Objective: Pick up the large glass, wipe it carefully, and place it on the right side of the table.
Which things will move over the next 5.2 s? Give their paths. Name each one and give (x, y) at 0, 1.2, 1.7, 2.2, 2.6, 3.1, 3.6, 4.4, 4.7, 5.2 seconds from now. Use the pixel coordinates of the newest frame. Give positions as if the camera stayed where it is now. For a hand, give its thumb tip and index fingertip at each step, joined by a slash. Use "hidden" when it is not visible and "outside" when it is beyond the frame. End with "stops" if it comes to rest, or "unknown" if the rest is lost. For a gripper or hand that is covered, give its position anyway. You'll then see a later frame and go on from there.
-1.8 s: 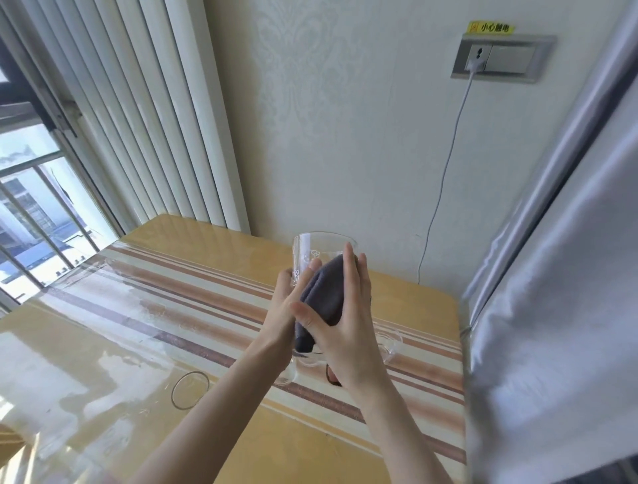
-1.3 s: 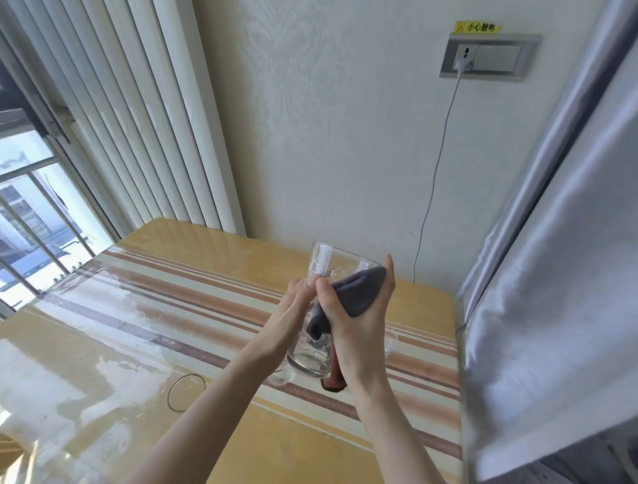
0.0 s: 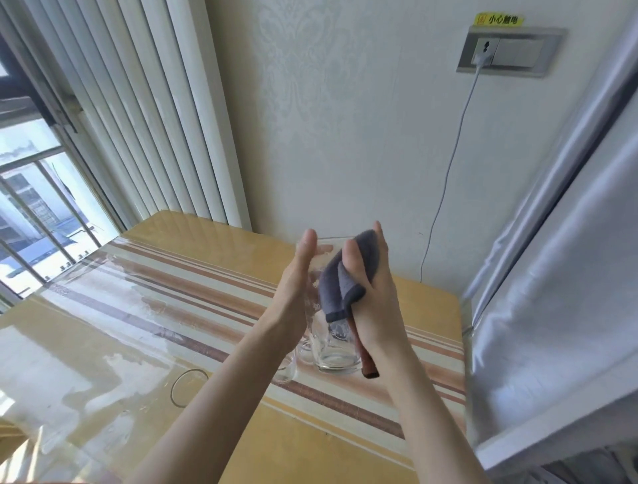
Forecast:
large printed glass: (334, 302) (335, 290) (347, 284) (330, 271) (319, 267) (323, 281) (334, 309) (316, 308) (308, 307) (316, 307)
gray and rust-red cloth: (347, 284) (362, 282) (353, 304) (353, 316) (342, 336) (351, 349) (362, 372) (339, 358) (348, 353) (332, 385)
left hand: (315, 227)/(343, 250) (344, 251)/(341, 239) (351, 246)/(337, 245) (341, 232)/(296, 218) (337, 248)/(283, 225) (319, 246)/(277, 247) (315, 346)/(337, 280) (328, 328)/(268, 260) (312, 277)/(293, 300) (336, 300)/(292, 269)
right hand: (343, 241)/(357, 218) (349, 248)/(353, 206) (314, 300)/(370, 234) (317, 310)/(360, 250) (332, 317)/(358, 286) (340, 315)/(368, 288) (349, 345)/(366, 312) (343, 315)/(358, 310) (327, 330)/(351, 314) (361, 304)/(333, 328)

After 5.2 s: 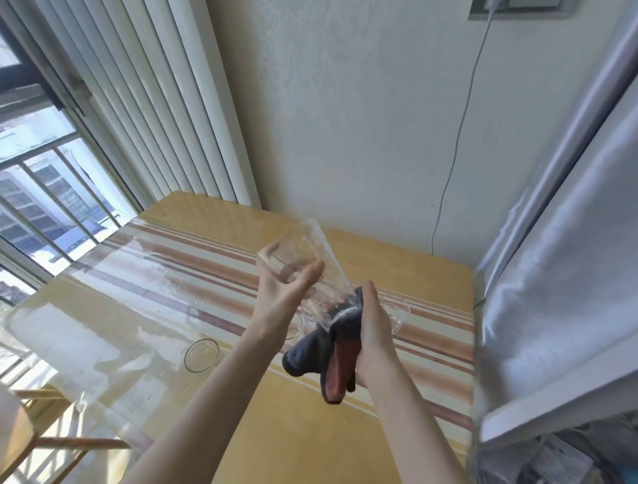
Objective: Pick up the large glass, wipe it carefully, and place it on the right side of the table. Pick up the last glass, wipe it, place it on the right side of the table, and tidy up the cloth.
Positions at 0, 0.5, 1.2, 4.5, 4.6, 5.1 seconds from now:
large printed glass: (311, 275) (369, 326) (378, 336) stops
plain slim clear glass: (209, 357) (209, 357) (209, 357) (282, 271) (286, 270) (270, 261)
gray and rust-red cloth: (329, 351) (413, 397) (397, 421) (305, 301) (308, 306) (300, 298)
left hand: (328, 268)/(288, 240) (394, 344)/(353, 306) (376, 371)/(353, 337) (284, 254)/(293, 244) (282, 258)/(294, 242) (282, 243)/(284, 222)
right hand: (359, 273)/(331, 297) (408, 338)/(411, 365) (389, 366)/(386, 384) (282, 308)/(288, 250) (284, 307)/(292, 251) (263, 307)/(290, 237)

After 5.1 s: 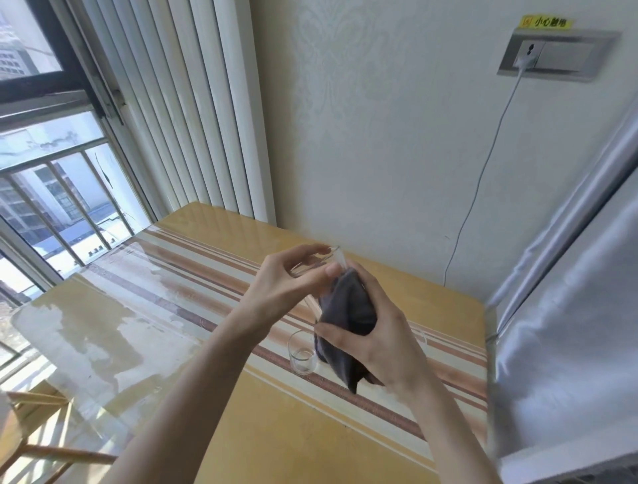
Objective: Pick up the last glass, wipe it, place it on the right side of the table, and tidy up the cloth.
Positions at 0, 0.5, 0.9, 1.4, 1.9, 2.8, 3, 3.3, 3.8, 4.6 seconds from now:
plain slim clear glass: (334, 284) (335, 281) (327, 288) (275, 333) (264, 372) (259, 375) stops
gray and rust-red cloth: (347, 321) (351, 313) (342, 334) (335, 382) (332, 415) (391, 391) (419, 392) (435, 393) (422, 389) outside
left hand: (344, 269)/(336, 248) (347, 250)/(332, 240) (346, 283)/(327, 252) (289, 320)/(269, 295) (280, 376)/(265, 353) (380, 347)/(374, 353) (422, 348)/(423, 354) (460, 354)/(465, 357) (403, 337)/(400, 350) (437, 436)/(441, 419)
right hand: (313, 327)/(339, 262) (318, 319)/(354, 263) (317, 326)/(348, 292) (322, 360)/(335, 352) (321, 384)/(332, 385) (403, 378)/(403, 354) (430, 390)/(422, 353) (458, 366)/(455, 368) (454, 395)/(463, 400) (484, 441)/(476, 427)

